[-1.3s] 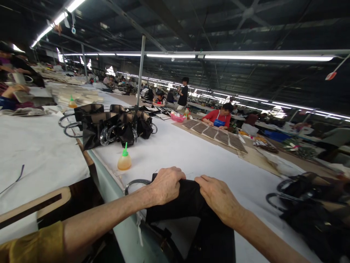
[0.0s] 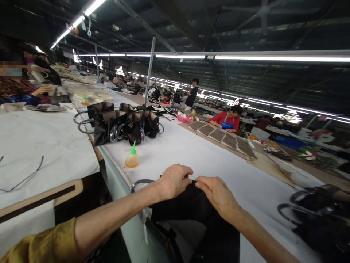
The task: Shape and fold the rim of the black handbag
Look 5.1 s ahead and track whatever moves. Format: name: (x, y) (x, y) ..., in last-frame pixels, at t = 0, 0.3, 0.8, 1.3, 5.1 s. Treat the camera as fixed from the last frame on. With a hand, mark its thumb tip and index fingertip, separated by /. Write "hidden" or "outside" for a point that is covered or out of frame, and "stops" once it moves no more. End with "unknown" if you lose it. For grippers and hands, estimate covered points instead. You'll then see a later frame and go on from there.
black handbag with looped handles: (197, 212) (192, 212) (191, 210) (189, 215) hidden
left hand: (189, 180)/(193, 177) (164, 171)/(164, 176) (168, 176)/(169, 180) (167, 179)/(169, 183) unknown
right hand: (198, 183)/(203, 194) (196, 182)/(204, 192) (195, 181)/(203, 191) (182, 181)/(189, 190) unknown

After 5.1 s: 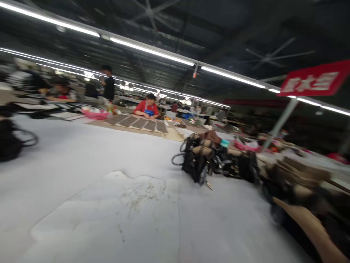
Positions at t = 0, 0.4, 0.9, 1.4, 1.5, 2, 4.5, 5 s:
black handbag with tan trim: hidden hidden hidden outside outside outside (36, 233) outside

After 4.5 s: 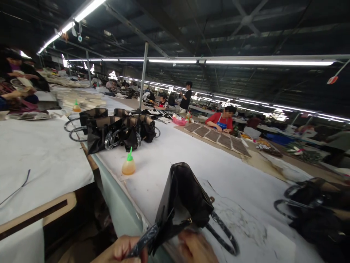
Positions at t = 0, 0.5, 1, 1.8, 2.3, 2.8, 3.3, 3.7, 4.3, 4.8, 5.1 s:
black handbag with tan trim: (183, 203) (186, 201) (207, 227) (208, 223) (209, 228) (211, 228) (217, 233) (213, 230) (219, 235) (221, 234) (217, 233)
right hand: (190, 253)/(185, 256) (206, 201)/(207, 202) (239, 234)/(232, 220) (238, 229)/(230, 214) (244, 229)/(235, 224) (245, 232)/(235, 222) (255, 230)/(239, 213) (252, 230)/(238, 216) (256, 232)/(241, 217) (259, 236)/(245, 222) (257, 230)/(242, 218)

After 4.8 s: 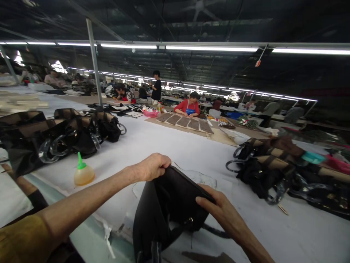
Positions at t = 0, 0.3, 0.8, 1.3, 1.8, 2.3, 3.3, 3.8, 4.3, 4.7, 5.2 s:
black handbag with tan trim: (171, 210) (168, 211) (167, 208) (166, 210) (166, 211) (164, 211) (173, 199) (176, 205) (181, 206) (165, 209) (164, 207)
left hand: (160, 173)/(162, 171) (159, 174)/(159, 173) (160, 173)/(169, 167) (166, 175)/(171, 173) (167, 174)/(171, 172) (167, 172)/(170, 172) (167, 238)/(156, 177) (147, 215)/(149, 182) (160, 198)/(156, 187) (138, 197)/(141, 196) (136, 195)/(141, 188)
right hand: (199, 199)/(192, 190) (198, 194)/(191, 188) (197, 189)/(191, 187) (193, 186)/(191, 184) (191, 182)/(191, 187) (178, 173)/(181, 179) (178, 164)/(181, 169) (187, 174)/(192, 183) (189, 175)/(194, 186) (197, 183)/(202, 193) (195, 186)/(200, 195)

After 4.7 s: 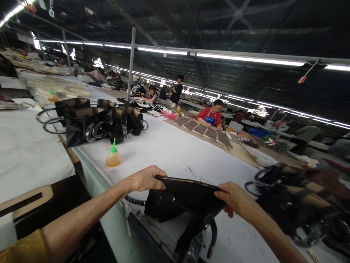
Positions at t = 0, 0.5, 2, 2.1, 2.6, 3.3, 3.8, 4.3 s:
black handbag with tan trim: (187, 206) (185, 204) (191, 205) (191, 205) (178, 200) (175, 199) (168, 193) (166, 194)
left hand: (165, 188)/(166, 188) (165, 185)/(167, 181) (158, 185)/(166, 177) (158, 184)/(165, 176) (157, 184)/(163, 176) (156, 181)/(162, 172) (150, 175)/(157, 167) (151, 175)/(156, 168)
right hand: (219, 191)/(224, 203) (215, 194)/(220, 204) (215, 191)/(221, 203) (214, 192)/(217, 196) (197, 191)/(192, 183) (189, 183)/(188, 180) (164, 174)/(160, 173) (160, 173)/(153, 171)

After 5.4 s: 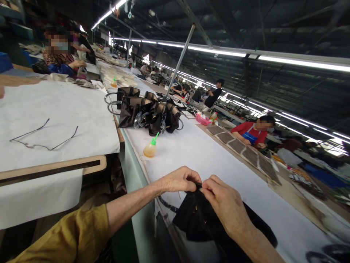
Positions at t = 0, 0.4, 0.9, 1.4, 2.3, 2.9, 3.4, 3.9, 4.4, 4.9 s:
black handbag with tan trim: (218, 225) (218, 228) (218, 229) (223, 231) (220, 231) (220, 232) (223, 234) (225, 236) (227, 237) (228, 240)
left hand: (194, 191)/(203, 191) (206, 201)/(203, 192) (206, 199)/(203, 194) (208, 197)/(206, 193) (204, 192)/(207, 195) (204, 193)/(206, 196) (198, 200)/(209, 191) (217, 209)/(213, 199) (218, 207)/(213, 205) (220, 208)/(214, 206)
right hand: (205, 189)/(207, 195) (208, 189)/(211, 194) (222, 201)/(221, 202) (219, 198)/(219, 206) (218, 194)/(219, 201) (218, 194)/(216, 192) (217, 193)/(217, 201) (220, 197)/(218, 203) (250, 213)/(246, 193) (267, 243)/(258, 240)

